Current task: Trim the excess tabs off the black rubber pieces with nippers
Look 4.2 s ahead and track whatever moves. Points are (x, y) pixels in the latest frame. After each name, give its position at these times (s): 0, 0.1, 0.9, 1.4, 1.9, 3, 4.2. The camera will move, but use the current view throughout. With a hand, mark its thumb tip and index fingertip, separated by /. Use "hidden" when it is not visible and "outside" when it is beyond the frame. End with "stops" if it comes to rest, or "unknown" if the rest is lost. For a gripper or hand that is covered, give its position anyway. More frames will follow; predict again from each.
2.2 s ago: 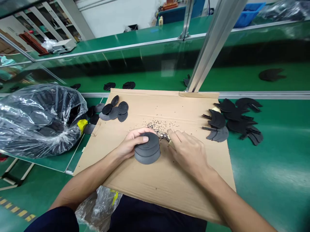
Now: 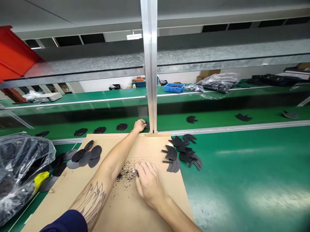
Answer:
metal nippers: (135, 173) (137, 171) (139, 166) (136, 172) (131, 176) (129, 183) (129, 189)
curved black rubber piece with tab: (147, 126) (146, 124) (125, 171) (122, 181) (119, 184) (116, 184) (116, 188)
oval black rubber piece: (96, 151) (96, 151) (93, 147) (119, 175) (118, 180) (114, 186) (114, 188)
left hand: (147, 121)/(146, 120) (146, 119)/(145, 119) (94, 146)/(93, 141) (117, 172)/(122, 162) (116, 176)/(125, 168) (115, 183)/(119, 174) (115, 187)/(117, 181)
right hand: (139, 175)/(132, 167) (142, 173)/(134, 165) (127, 166)/(136, 168) (123, 173)/(131, 174) (120, 177)/(129, 180) (125, 181)/(118, 182) (125, 184)/(118, 186)

